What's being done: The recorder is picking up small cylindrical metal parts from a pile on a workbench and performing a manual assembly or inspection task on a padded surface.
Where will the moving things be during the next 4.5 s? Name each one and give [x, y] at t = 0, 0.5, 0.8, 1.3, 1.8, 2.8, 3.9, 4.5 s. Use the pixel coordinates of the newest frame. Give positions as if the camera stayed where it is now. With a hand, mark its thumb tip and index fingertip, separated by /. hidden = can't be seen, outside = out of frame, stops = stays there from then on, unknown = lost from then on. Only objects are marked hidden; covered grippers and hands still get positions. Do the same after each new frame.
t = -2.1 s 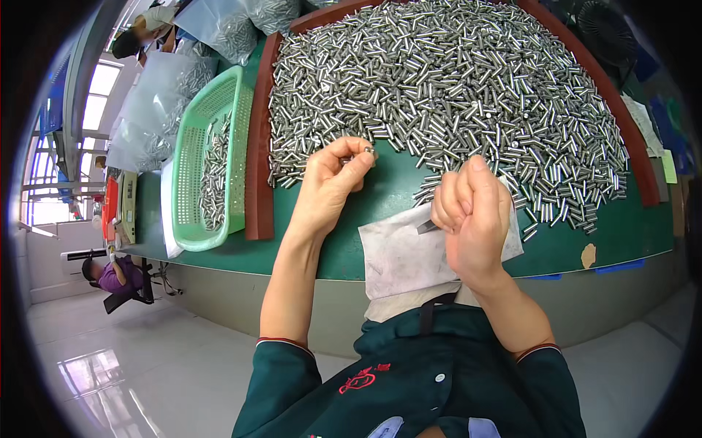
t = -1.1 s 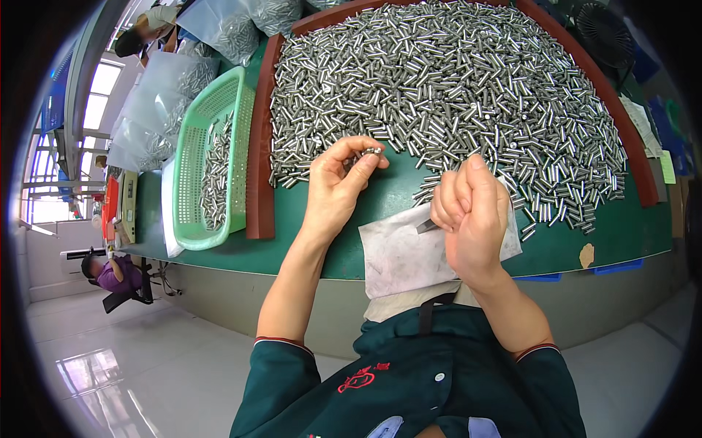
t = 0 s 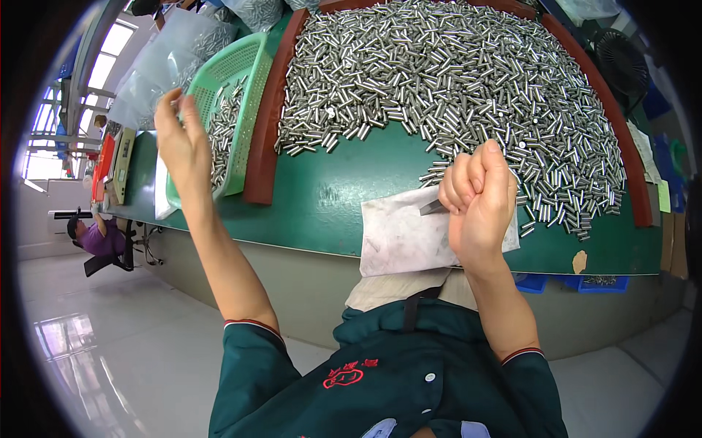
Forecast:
metal scraper with wrapped handle: [433, 207] [433, 207] [433, 209] [432, 209] [432, 204] [387, 146] [451, 174] [467, 197]
bunch of small steel pins: hidden hidden hidden [340, 144] [350, 144] [367, 155] hidden hidden
left hand: [188, 93]/[177, 88] [328, 149]/[325, 145] [341, 153]/[334, 145] [336, 152]/[329, 148] [346, 151]/[337, 144] [361, 165]/[357, 154] [368, 148]/[346, 150] [348, 169]/[348, 164]
right hand: [492, 143]/[479, 190] [496, 141]/[482, 185] [495, 143]/[483, 187] [496, 144]/[482, 189] [494, 134]/[483, 177] [377, 152]/[377, 148] [410, 158]/[411, 153] [428, 188]/[420, 190]

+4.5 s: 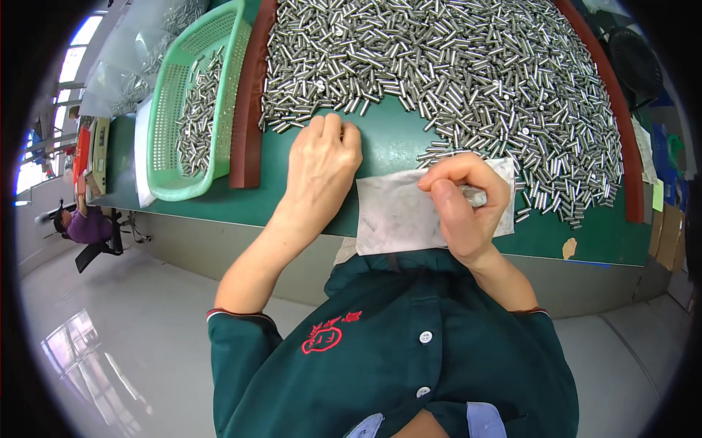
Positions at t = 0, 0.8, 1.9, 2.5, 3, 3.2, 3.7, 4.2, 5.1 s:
metal scraper with wrapped handle: [472, 197] [458, 213] [454, 207] [459, 200] stops
bunch of small steel pins: hidden [366, 127] [369, 130] [365, 120] [353, 120] hidden hidden hidden [374, 117]
left hand: [340, 146]/[341, 141] [358, 135]/[357, 127] [366, 133]/[374, 127] [353, 116]/[378, 113] [332, 108]/[371, 111] [316, 106]/[330, 123] [361, 112]/[349, 111] [384, 126]/[346, 144] [370, 115]/[373, 114]
right hand: [431, 183]/[423, 186] [420, 210]/[415, 215] [416, 203]/[412, 207] [422, 199]/[414, 200] [422, 194]/[415, 199] [424, 194]/[416, 198] stops

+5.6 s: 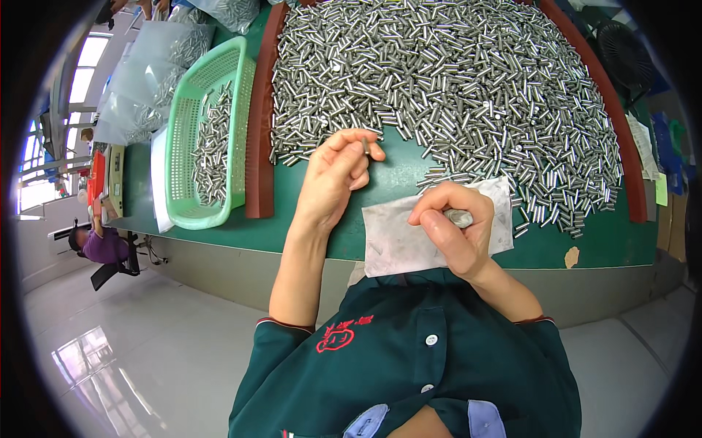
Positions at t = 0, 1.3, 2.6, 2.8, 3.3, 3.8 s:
bunch of small steel pins: [365, 148] [370, 144] [369, 151] [367, 154] [318, 155] [351, 149]
left hand: [358, 145]/[368, 141] [367, 140]/[372, 142] [386, 152]/[379, 130] [386, 154]/[379, 134] [348, 143]/[341, 148] [373, 141]/[372, 144]

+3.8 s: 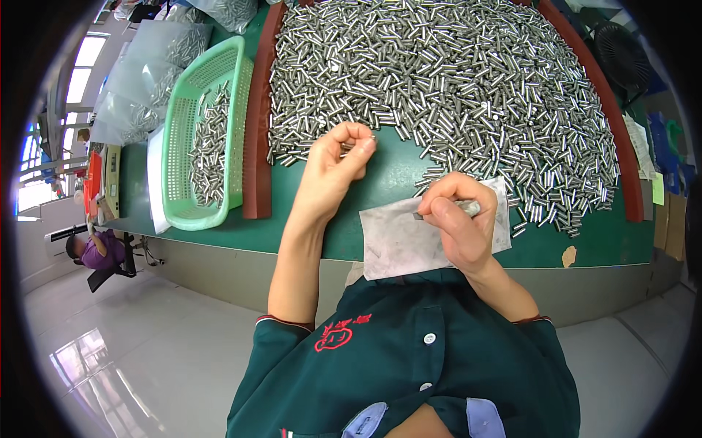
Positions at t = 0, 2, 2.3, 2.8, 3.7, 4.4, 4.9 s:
bunch of small steel pins: [349, 148] hidden hidden [387, 128] [387, 137] [375, 143] [330, 141]
left hand: [371, 141]/[370, 143] [393, 139]/[383, 140] [385, 138]/[379, 142] [381, 138]/[378, 135] [389, 143]/[394, 134] [373, 132]/[394, 131] [315, 120]/[337, 130]

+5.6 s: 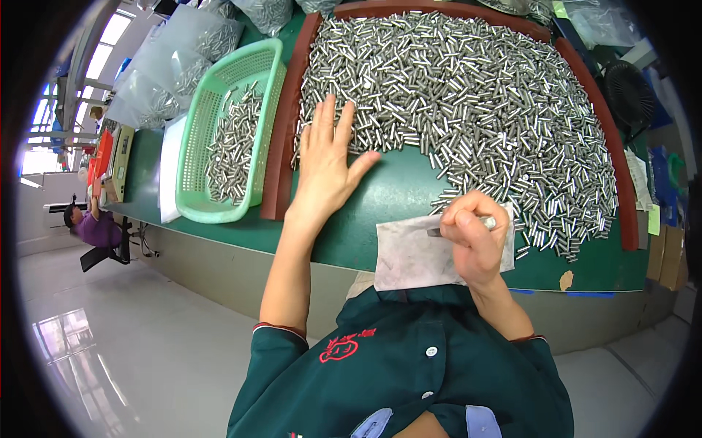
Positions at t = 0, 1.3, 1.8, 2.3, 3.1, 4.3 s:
bunch of small steel pins: hidden hidden [340, 169] [343, 166] hidden [399, 178]
left hand: [373, 155]/[346, 105] [314, 176]/[320, 166] [330, 175]/[333, 165] [329, 175]/[337, 159] [338, 173]/[347, 160] [396, 181]/[406, 175]

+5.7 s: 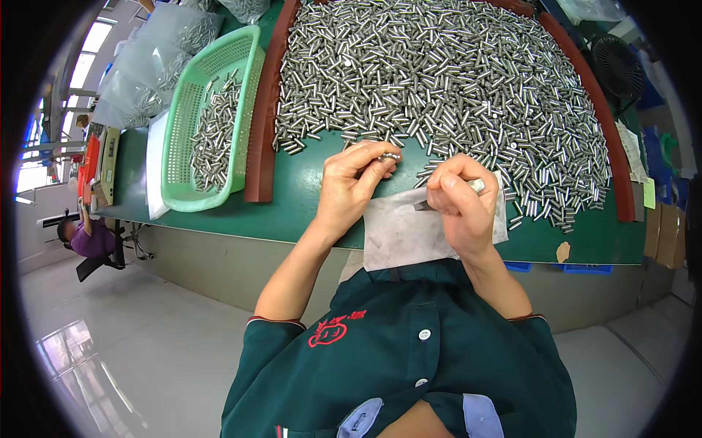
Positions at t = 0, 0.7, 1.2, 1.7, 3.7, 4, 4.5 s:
metal scraper with wrapped handle: [472, 187] [433, 202] [438, 200] [439, 200] [438, 197] [434, 196] [445, 203]
bunch of small steel pins: [389, 157] [404, 202] [400, 200] hidden [400, 202] stops
left hand: [387, 163]/[394, 155] [395, 208]/[400, 197] [395, 205]/[396, 195] unknown
right hand: [445, 179]/[432, 188] [494, 152]/[471, 193] [491, 147]/[465, 188] [488, 148]/[462, 187] [477, 153]/[456, 194] [465, 157]/[448, 196] [487, 156]/[464, 195]

